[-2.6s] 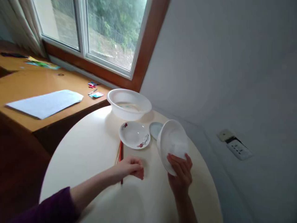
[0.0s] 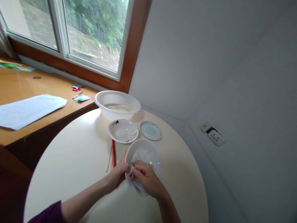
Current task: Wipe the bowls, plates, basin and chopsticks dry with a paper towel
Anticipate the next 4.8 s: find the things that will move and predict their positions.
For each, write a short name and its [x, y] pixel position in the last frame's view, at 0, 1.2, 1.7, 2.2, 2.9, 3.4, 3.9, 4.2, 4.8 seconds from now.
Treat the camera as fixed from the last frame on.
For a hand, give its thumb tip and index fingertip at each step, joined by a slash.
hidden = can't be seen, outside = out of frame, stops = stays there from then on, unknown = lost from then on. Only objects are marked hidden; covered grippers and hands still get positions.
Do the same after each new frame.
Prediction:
plain white bowl: [144, 162] [145, 175] [140, 164] [137, 159] [138, 162] [143, 164] [139, 172] [142, 170] [140, 164]
white paper towel: [137, 162] [149, 150] [153, 156] [147, 166] [140, 180] [140, 179] [148, 194] [153, 190] [153, 189]
left hand: [130, 172]/[137, 165] [133, 173]/[141, 159] [129, 165]/[134, 153] [125, 159]/[130, 153] [126, 156]/[131, 150] [133, 158]/[139, 158] [128, 152]/[135, 153] [131, 155]/[138, 152] [124, 160]/[131, 144]
right hand: [132, 168]/[132, 181] [146, 149]/[145, 144] [156, 160]/[160, 145] [137, 179]/[136, 166] [140, 178]/[137, 174] [135, 177]/[142, 183] [153, 189]/[148, 189] [157, 185]/[151, 184] [160, 187]/[152, 179]

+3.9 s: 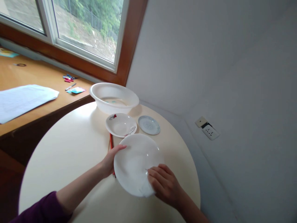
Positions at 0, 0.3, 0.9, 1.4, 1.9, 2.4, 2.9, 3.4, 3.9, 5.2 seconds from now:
plain white bowl: [139, 165] [142, 163] [140, 157] [138, 149] [137, 147] [139, 152] [144, 160] [143, 159] [136, 148] [138, 153]
white paper towel: [148, 186] [153, 182] [152, 181] [181, 172] [155, 182] [155, 184] [155, 179] [154, 179] [156, 192] [144, 195]
left hand: [127, 146]/[134, 147] [131, 149]/[137, 146] [124, 154]/[130, 138] [121, 150]/[125, 138] [120, 150]/[122, 134] [122, 154]/[125, 136] [126, 165]/[132, 146] [127, 161]/[128, 144] [126, 156]/[132, 146] [128, 160]/[138, 154]
right hand: [153, 181]/[148, 181] [156, 177]/[151, 176] [160, 178]/[152, 171] [176, 168]/[172, 163] [146, 175]/[151, 189] [148, 176]/[150, 189] [146, 170]/[149, 181] [146, 171]/[148, 184] [155, 184]/[147, 175] [138, 188]/[146, 167]

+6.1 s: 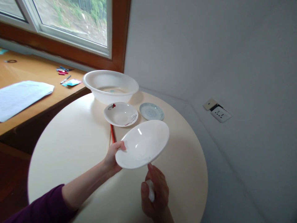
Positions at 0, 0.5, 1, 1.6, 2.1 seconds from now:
plain white bowl: [142, 144] [144, 144] [149, 134] [141, 110] [136, 97]
white paper towel: [150, 190] [188, 165] [195, 165] [181, 117] [180, 119]
left hand: [128, 149]/[138, 140] [124, 142]/[135, 134] [127, 120]/[134, 112] [138, 100]/[133, 105] [130, 99]/[125, 100]
right hand: [144, 183]/[150, 164] [164, 162]/[169, 136] [169, 157]/[174, 159] [154, 112]/[159, 123] [149, 110]/[155, 117]

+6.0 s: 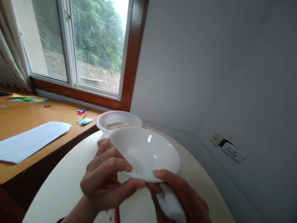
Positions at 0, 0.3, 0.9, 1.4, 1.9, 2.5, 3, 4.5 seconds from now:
plain white bowl: [145, 154] [139, 157] [131, 162] [130, 174] [131, 173] [120, 160] [123, 154] [137, 133]
white paper towel: [170, 202] [189, 166] [152, 173] [172, 166] [153, 183] [134, 170] [137, 173] [168, 149]
left hand: [143, 174]/[133, 170] [127, 144]/[121, 156] [119, 140]/[116, 161] [108, 152]/[104, 172] [112, 163]/[102, 176] [99, 148]/[92, 161] [99, 143]/[96, 151] [128, 135]/[130, 130]
right hand: [151, 181]/[153, 174] [186, 154]/[179, 142] [145, 170]/[140, 148] [175, 152]/[168, 154] [151, 171]/[152, 163] [132, 187]/[125, 183] [140, 169]/[131, 176] [178, 152]/[176, 138]

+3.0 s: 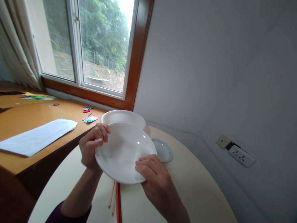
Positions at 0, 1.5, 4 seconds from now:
plain white bowl: [126, 152] [140, 132] [142, 150]
white paper towel: [139, 171] [170, 149] hidden
left hand: [103, 140]/[100, 148] [130, 134]/[133, 129] [130, 133]/[122, 136]
right hand: [142, 168]/[133, 174] [181, 152]/[179, 138] [161, 148]/[153, 149]

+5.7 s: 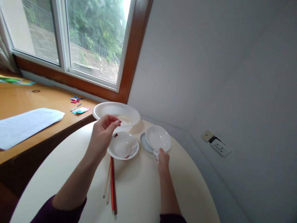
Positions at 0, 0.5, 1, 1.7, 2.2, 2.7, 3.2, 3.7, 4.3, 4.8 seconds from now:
white bowl with red flowers: [123, 146] [123, 146] [123, 146] [123, 146] [123, 146] [125, 148] [129, 155] [138, 174] [132, 171] hidden
white paper towel: hidden hidden [152, 155] [148, 161] [146, 166] [148, 168] [150, 170] [143, 175] [139, 168] [136, 176]
left hand: [120, 120]/[118, 122] [121, 121]/[120, 123] [122, 121]/[120, 123] [119, 124]/[117, 125] [111, 143]/[104, 147] [115, 148]/[114, 146] [117, 157]/[117, 142] [123, 172]/[128, 154] [117, 166]/[121, 161] unknown

